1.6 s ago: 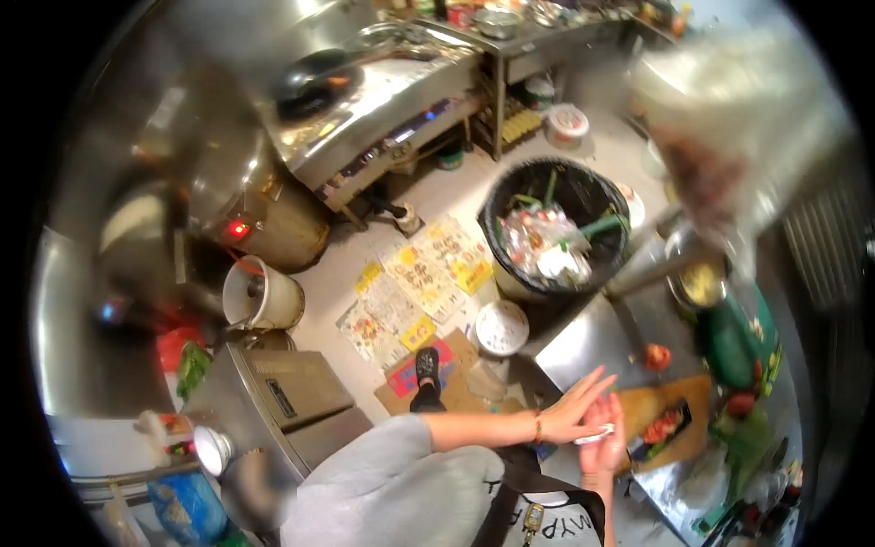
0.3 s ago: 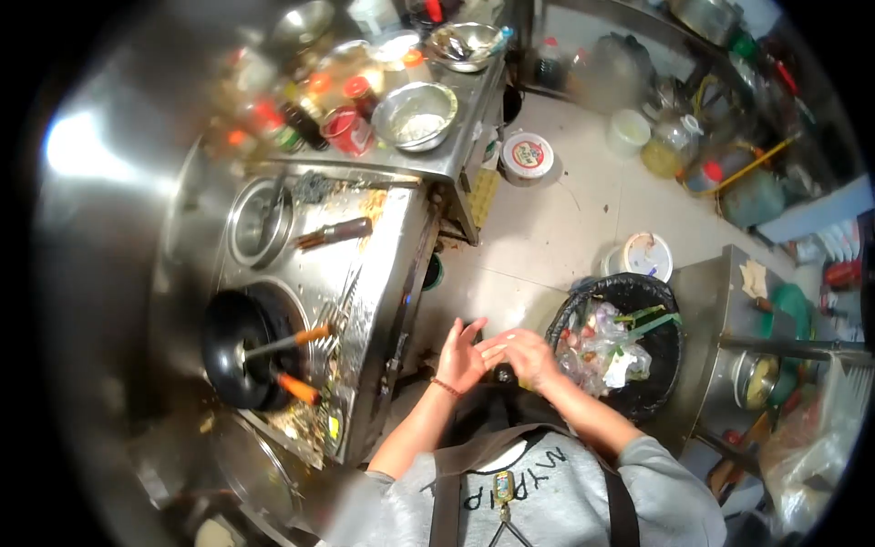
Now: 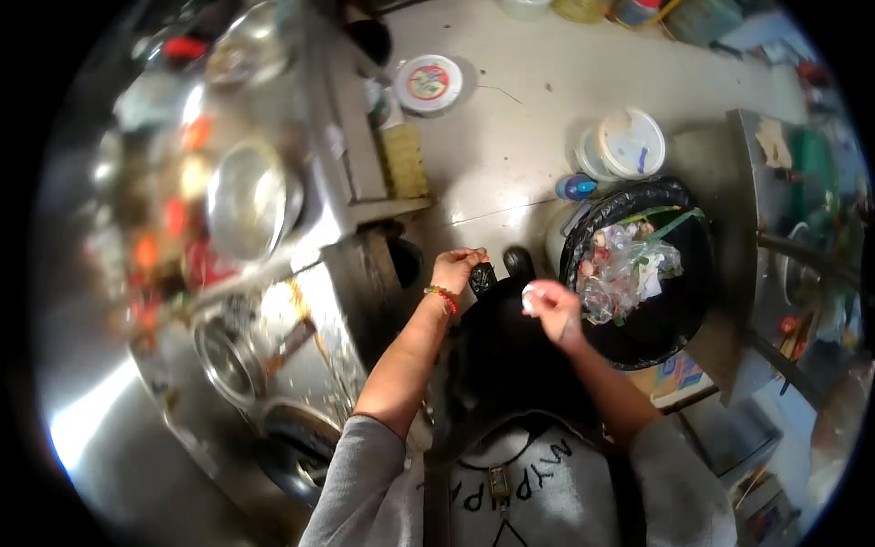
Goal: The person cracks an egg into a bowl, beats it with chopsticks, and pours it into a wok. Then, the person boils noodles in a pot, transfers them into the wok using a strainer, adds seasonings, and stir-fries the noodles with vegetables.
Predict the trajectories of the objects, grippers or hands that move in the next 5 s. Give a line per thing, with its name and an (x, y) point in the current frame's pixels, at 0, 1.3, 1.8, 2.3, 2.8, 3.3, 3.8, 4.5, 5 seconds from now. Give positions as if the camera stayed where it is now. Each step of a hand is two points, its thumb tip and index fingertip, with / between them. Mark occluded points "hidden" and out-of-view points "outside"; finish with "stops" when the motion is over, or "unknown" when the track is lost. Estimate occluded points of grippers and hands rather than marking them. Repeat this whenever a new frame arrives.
steel mixing bowl: (252, 200) (252, 200) (252, 200) (252, 200) (252, 200) (252, 200) (252, 200) (233, 395) outside
white egg: hidden hidden (267, 131) (237, 197) (194, 203) (242, 190) hidden hidden hidden
pair of dark chopsticks: hidden hidden hidden (292, 279) (280, 333) (256, 331) (247, 205) (228, 364) outside
left hand: (486, 246)/(488, 251) (479, 156)/(475, 163) (345, 241)/(344, 232) (294, 276)/(290, 284) (279, 341)/(273, 343) (239, 359)/(235, 355) (265, 284)/(269, 273) (256, 430)/(252, 433) outside
right hand: (542, 278)/(539, 271) (516, 165)/(510, 144) (275, 156)/(251, 123) (243, 206)/(221, 186) (193, 219)/(195, 187) (241, 215)/(246, 169) (359, 238)/(330, 159) (229, 359)/(232, 350) (344, 545)/(347, 538)

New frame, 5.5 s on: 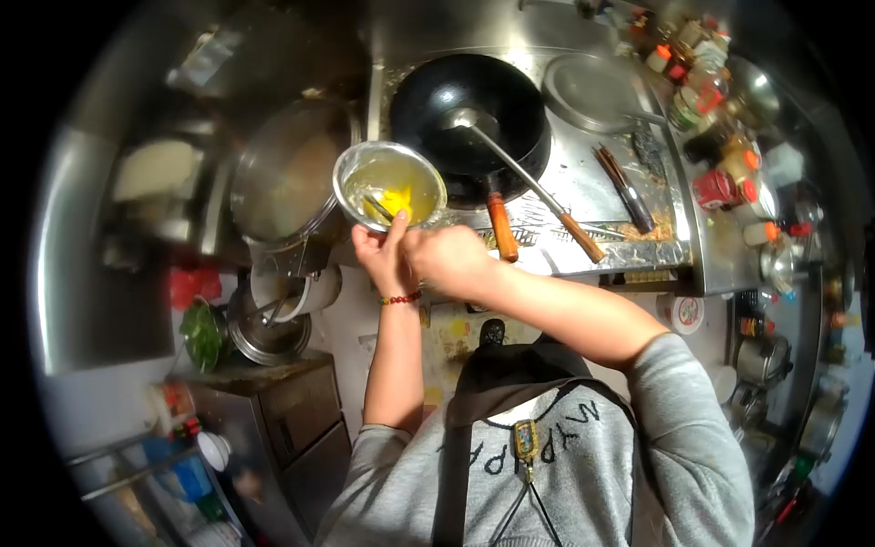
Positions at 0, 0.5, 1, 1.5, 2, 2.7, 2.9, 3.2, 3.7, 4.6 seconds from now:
steel mixing bowl: (390, 189) (448, 119) (441, 88) (727, 228) (745, 242) (745, 242) (745, 242) (745, 242) hidden hidden
pair of dark chopsticks: (391, 222) (529, 223) (633, 232) (696, 241) (738, 262) (738, 262) hidden hidden hidden hidden
long steel ladle with wooden handle: (525, 178) (530, 180) (586, 202) (564, 186) (564, 186) (528, 180) (501, 201) (485, 211) (454, 197) (454, 197)
left hand: (399, 216)/(381, 216) (432, 140)/(423, 132) (430, 107)/(415, 104) (707, 232)/(703, 235) (734, 260)/(730, 268) (484, 459)/(505, 414) (308, 440)/(328, 411) (306, 410)/(326, 390) (443, 438)/(457, 431) outside
right hand: (430, 256)/(429, 243) (572, 241)/(580, 237) (637, 271)/(632, 251) (637, 276)/(644, 251) (671, 301)/(672, 288) (562, 245)/(563, 223) (536, 265)/(536, 251) (488, 270)/(496, 260) (484, 409)/(493, 399) outside

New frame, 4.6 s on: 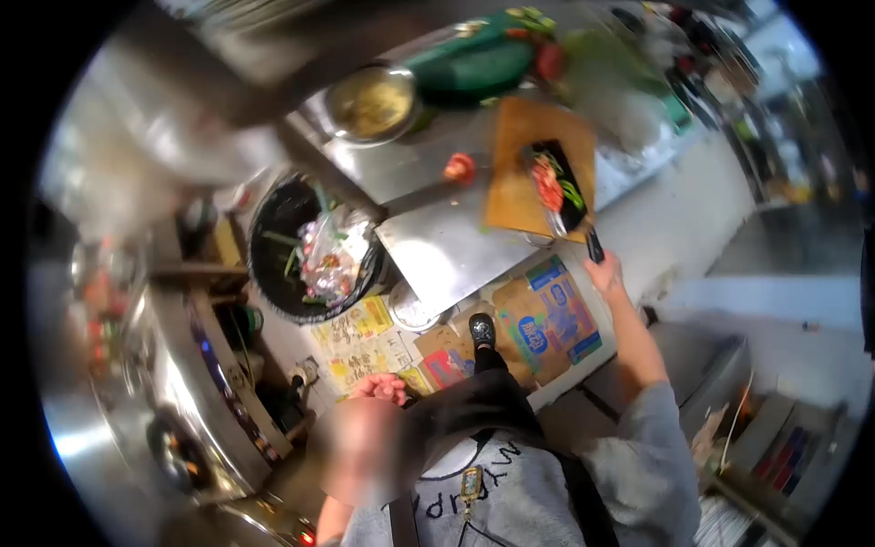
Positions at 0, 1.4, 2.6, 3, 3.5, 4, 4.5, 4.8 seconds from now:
dark cleaver: (561, 189) (149, 506) hidden hidden hidden hidden hidden hidden
chopped tomato and green pepper: (552, 183) (143, 497) hidden hidden hidden hidden hidden hidden
left hand: (392, 388)/(395, 380) outside outside outside outside outside outside outside
right hand: (587, 257)/(594, 260) (165, 457)/(170, 452) (361, 368)/(356, 366) (389, 509)/(386, 515) (418, 535)/(418, 538) (410, 530)/(410, 533) (349, 445)/(351, 441) (280, 348)/(276, 336)

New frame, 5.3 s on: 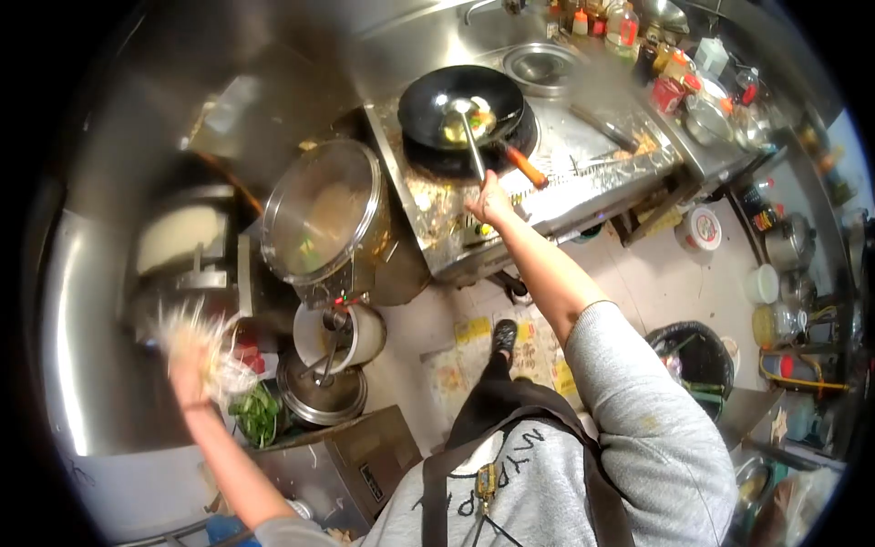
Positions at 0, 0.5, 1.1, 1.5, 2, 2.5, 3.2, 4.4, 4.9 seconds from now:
long steel ladle with wooden handle: (474, 153) (545, 98) (554, 101) (542, 103) (527, 96) (581, 106) (576, 80) (710, 70) (705, 63)
black wok with wooden handle: (461, 108) (461, 108) (461, 108) (461, 108) (461, 108) (468, 126) (463, 111) stops
handful of bean sprouts: (201, 351) (463, 117) (463, 117) (463, 117) (463, 117) (474, 137) (464, 115) stops
left hand: (195, 348)/(188, 334) (431, 72)/(417, 68) (448, 73)/(445, 69) (546, 235)/(528, 233) (540, 219)/(550, 226) (526, 163)/(527, 170) (604, 132)/(591, 118) (719, 91)/(716, 89) (714, 84)/(711, 83)
right hand: (476, 198)/(492, 180) (585, 137)/(584, 144) (603, 118)/(600, 120) (580, 125)/(578, 131) (569, 124)/(567, 129) (641, 106)/(638, 104) (631, 114)/(620, 125) (726, 85)/(724, 88) (723, 82)/(721, 81)

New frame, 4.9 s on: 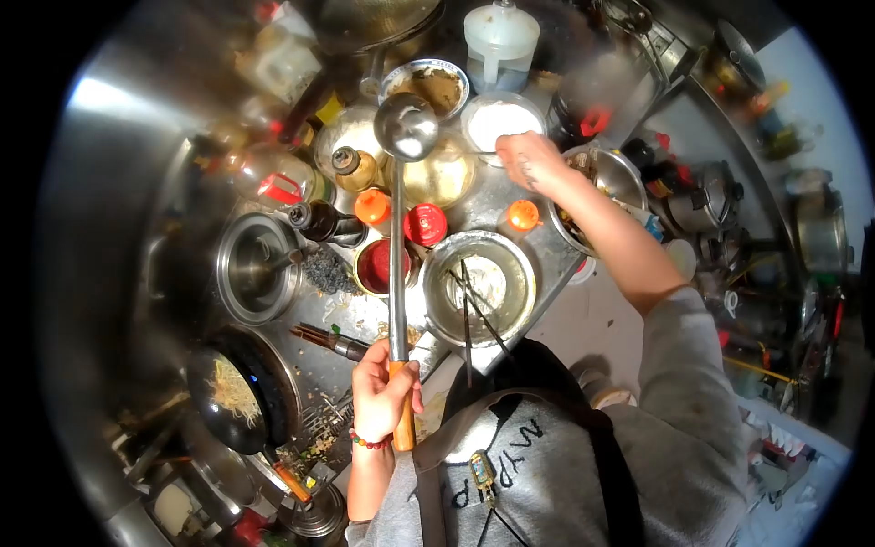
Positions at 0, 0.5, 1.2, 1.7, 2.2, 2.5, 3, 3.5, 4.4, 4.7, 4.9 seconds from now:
long steel ladle with wooden handle: (398, 267) (397, 271) (398, 272) (407, 269) (411, 280) (416, 275) (397, 323) (260, 476) (256, 454) (226, 453) (256, 459)
black wok with wooden handle: (227, 398) (227, 398) (227, 398) (227, 398) (227, 398) (227, 398) (227, 398) (227, 398) (239, 429) (240, 445) (231, 422)
handful of bean sprouts: (234, 390) (234, 390) (234, 390) (234, 390) (234, 390) (234, 390) (234, 390) (234, 390) (250, 424) (226, 425) (232, 410)
small metal spoon: (483, 152) (469, 176) (451, 105) (463, 122) (466, 148) (461, 143) (524, 140) hidden hidden hidden hidden
left hand: (415, 365)/(412, 351) (412, 370)/(408, 358) (401, 380)/(405, 363) (407, 370)/(416, 355) (425, 389)/(428, 371) (430, 384)/(430, 370) (392, 437)/(402, 418) (305, 507)/(299, 486) (288, 513)/(292, 513) (288, 520)/(291, 520) (281, 497)/(283, 497)
right hand: (510, 158)/(505, 156) (498, 160)/(497, 165) (470, 107)/(469, 107) (509, 121)/(504, 124) (502, 150)/(500, 154) (498, 143)/(494, 147) (551, 142)/(552, 135) (314, 519)/(312, 513) (288, 457)/(271, 449) (274, 481)/(270, 462) (289, 472)/(287, 456)

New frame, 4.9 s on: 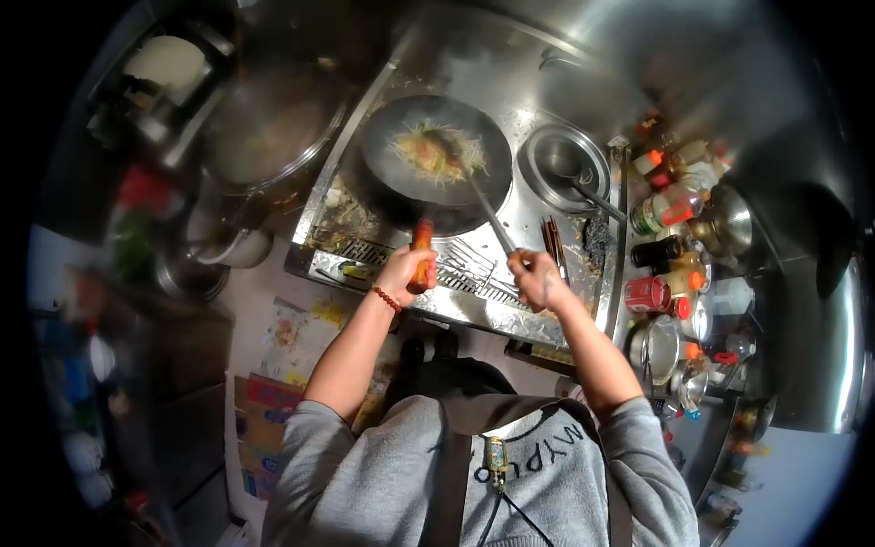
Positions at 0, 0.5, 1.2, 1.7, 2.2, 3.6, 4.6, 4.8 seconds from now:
long steel ladle with wooden handle: (487, 209) (526, 183) (578, 204) (494, 225) (532, 176) (485, 200) hidden hidden
black wok with wooden handle: (435, 152) (427, 164) (435, 152) (433, 156) (432, 170) (437, 140) stops
handful of bean sprouts: (437, 150) (437, 152) (438, 150) (424, 157) (431, 150) (419, 145) hidden hidden
left hand: (431, 252)/(429, 254) (410, 285)/(409, 284) (436, 249)/(435, 251) (418, 269)/(417, 270) (413, 290)/(415, 295) (339, 391)/(343, 392) (248, 495)/(247, 494) (263, 505)/(265, 505)
right hand: (523, 266)/(525, 257) (578, 258)/(574, 257) (591, 256)/(576, 254) (552, 277)/(551, 263) (590, 253)/(584, 246) (538, 242)/(539, 224) (138, 393)/(137, 389) (132, 380)/(132, 376)

